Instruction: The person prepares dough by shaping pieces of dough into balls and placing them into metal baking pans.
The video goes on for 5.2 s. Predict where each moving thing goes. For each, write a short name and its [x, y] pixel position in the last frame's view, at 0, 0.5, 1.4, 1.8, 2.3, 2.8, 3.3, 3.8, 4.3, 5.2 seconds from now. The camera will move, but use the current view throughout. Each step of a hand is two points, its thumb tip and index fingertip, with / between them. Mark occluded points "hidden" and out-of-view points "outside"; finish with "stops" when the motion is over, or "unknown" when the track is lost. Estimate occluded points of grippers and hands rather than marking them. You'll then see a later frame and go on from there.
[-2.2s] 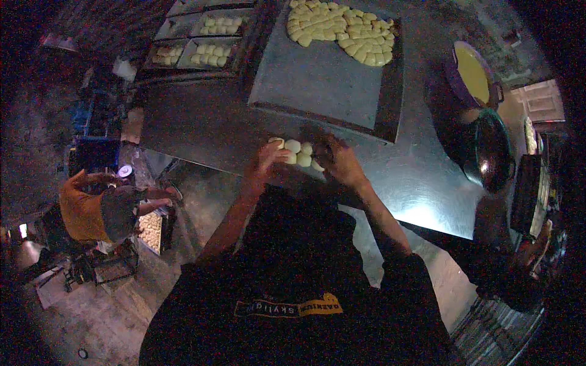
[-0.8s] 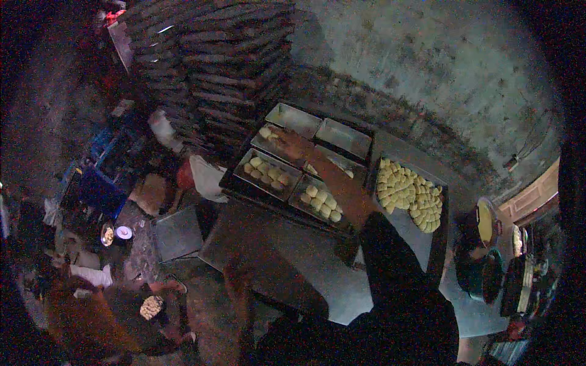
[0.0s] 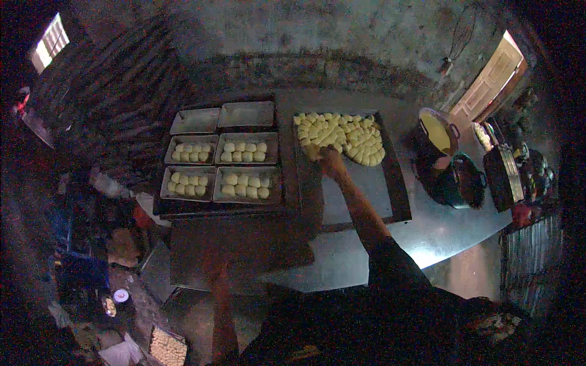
small dough piece: [321, 154] [343, 244] [425, 228] [405, 234] [376, 242] [344, 249] [340, 269] [365, 264] [380, 263] [353, 276]
left hand: [224, 262]/[216, 250] [334, 253]/[330, 241] [425, 244]/[408, 214] [390, 234]/[392, 230] [380, 230]/[384, 228] [328, 257]/[329, 248] [326, 270]/[326, 260] [357, 263]/[357, 259] [375, 262]/[371, 253] [312, 276]/[302, 260]
right hand: [316, 161]/[316, 153] [345, 244]/[346, 233] [428, 227]/[420, 225] [446, 180]/[441, 179] [439, 170]/[437, 176] [357, 244]/[350, 244] [351, 279]/[343, 266] [372, 263]/[370, 255] [381, 266]/[380, 261] [360, 279]/[356, 267]

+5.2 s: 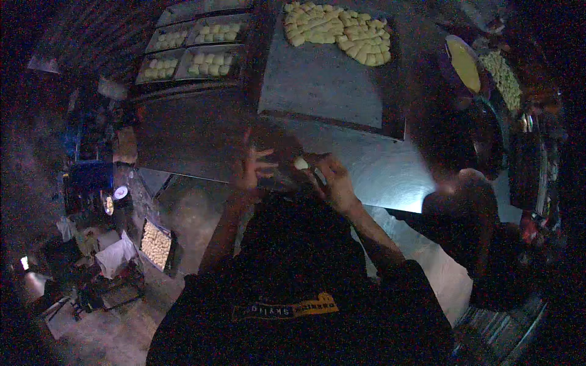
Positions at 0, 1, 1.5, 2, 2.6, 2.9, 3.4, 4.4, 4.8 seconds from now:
small dough piece: [300, 164] [298, 142] stops
small dough piece: hidden [286, 80] [333, 189] [357, 247] [366, 213] [370, 200] [374, 182] [265, 183] [284, 146]
left hand: [252, 150]/[253, 133] [205, 185]/[208, 172] [314, 184]/[320, 174] [354, 259]/[374, 233] [338, 177]/[327, 145] [323, 169]/[319, 146] [328, 174]/[339, 170] [283, 173]/[285, 162] [284, 163]/[284, 153]
right hand: [313, 175]/[311, 157] [295, 88]/[299, 77] [327, 186]/[340, 172] [346, 240]/[338, 238] [363, 141]/[367, 140] [436, 163]/[437, 163] [388, 167]/[380, 166] [292, 193]/[279, 181] [299, 167]/[297, 153]

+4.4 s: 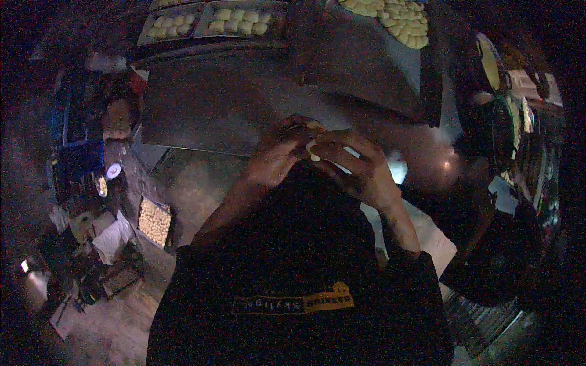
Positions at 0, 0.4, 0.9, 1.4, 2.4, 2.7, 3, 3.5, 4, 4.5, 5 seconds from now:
small dough piece: [313, 149] [323, 117] [359, 137] [337, 149] [322, 113] [315, 113] stops
small dough piece: hidden hidden hidden hidden hidden hidden [315, 5] [291, 73] [354, 99] [382, 144] [382, 130]
left hand: [312, 140]/[312, 129] [312, 129]/[312, 119] [339, 129]/[343, 125] [318, 147]/[317, 135] [239, 137]/[231, 126] [224, 133]/[213, 121] [217, 125]/[218, 116] [257, 108]/[250, 92] [341, 100]/[345, 97] [394, 159]/[407, 136] [373, 121]/[367, 89]
right hand: [326, 160]/[317, 148] [328, 133]/[325, 119] [356, 152]/[355, 142] [348, 156]/[340, 144] [318, 121]/[313, 100] [316, 63]/[315, 48] [315, 11]/[314, 7] [295, 78]/[291, 56] [353, 114]/[364, 93] [388, 148]/[378, 141] [464, 90]/[458, 94]

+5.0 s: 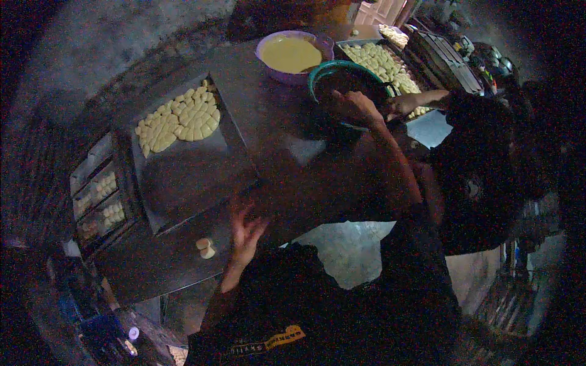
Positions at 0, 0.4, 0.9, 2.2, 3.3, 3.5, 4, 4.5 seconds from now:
small dough piece: [242, 254] [240, 243] [238, 230] [187, 288] [219, 285] [211, 266] [215, 257] [215, 257]
left hand: [263, 226]/[238, 201] [233, 236]/[226, 222] [226, 240]/[234, 227] [204, 279]/[201, 271] [227, 277]/[217, 265] [200, 271]/[191, 259] [178, 292]/[164, 283] [162, 313]/[154, 304]
right hand: [332, 99]/[334, 107] [334, 104]/[334, 102] [245, 196]/[245, 206] [219, 277]/[210, 269] [247, 282]/[230, 277] [229, 266]/[218, 257] [215, 234]/[211, 225] [147, 146]/[150, 142]

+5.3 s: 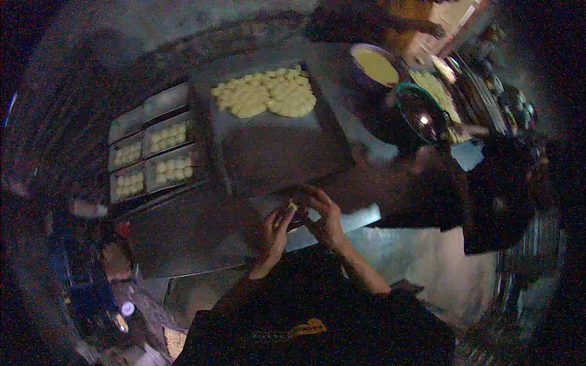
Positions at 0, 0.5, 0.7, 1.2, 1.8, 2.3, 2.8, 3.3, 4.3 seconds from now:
small dough piece: [293, 207] [341, 228] [365, 229] hidden hidden [263, 211] [261, 223] [270, 221] [324, 241]
left hand: [292, 216]/[287, 206] [354, 244]/[360, 223] [376, 235]/[368, 195] [311, 198]/[288, 180] [309, 209]/[309, 197] [243, 217]/[249, 212] [242, 225]/[256, 216] [263, 226]/[261, 215] [322, 237]/[317, 225]
right hand: [302, 215]/[300, 198] [339, 233]/[336, 231] [361, 225]/[356, 234] [403, 117]/[402, 112] [387, 133]/[382, 122] [261, 210]/[255, 196] [264, 241]/[256, 219] [281, 220]/[274, 212] [332, 242]/[322, 232]

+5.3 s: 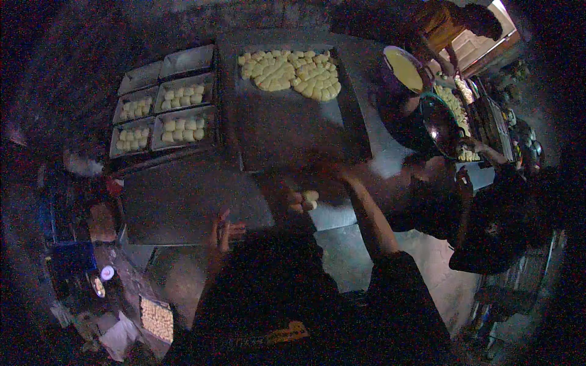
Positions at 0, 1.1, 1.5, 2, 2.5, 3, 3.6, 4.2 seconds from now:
small dough piece: hidden [298, 188] [350, 221] [379, 226] hidden hidden [260, 186] [257, 228]
left hand: [225, 222]/[226, 211] [293, 196]/[289, 183] [357, 233]/[365, 217] [389, 234]/[390, 195] [321, 206]/[299, 181] [327, 188]/[333, 181] [253, 203]/[252, 191] [253, 230]/[256, 222]
right hand: [311, 161]/[308, 148] [304, 198]/[310, 177] [350, 222]/[351, 208] [390, 222]/[378, 219] [416, 127]/[416, 122] [402, 120]/[398, 121] [271, 198]/[264, 182] [272, 247]/[272, 230]

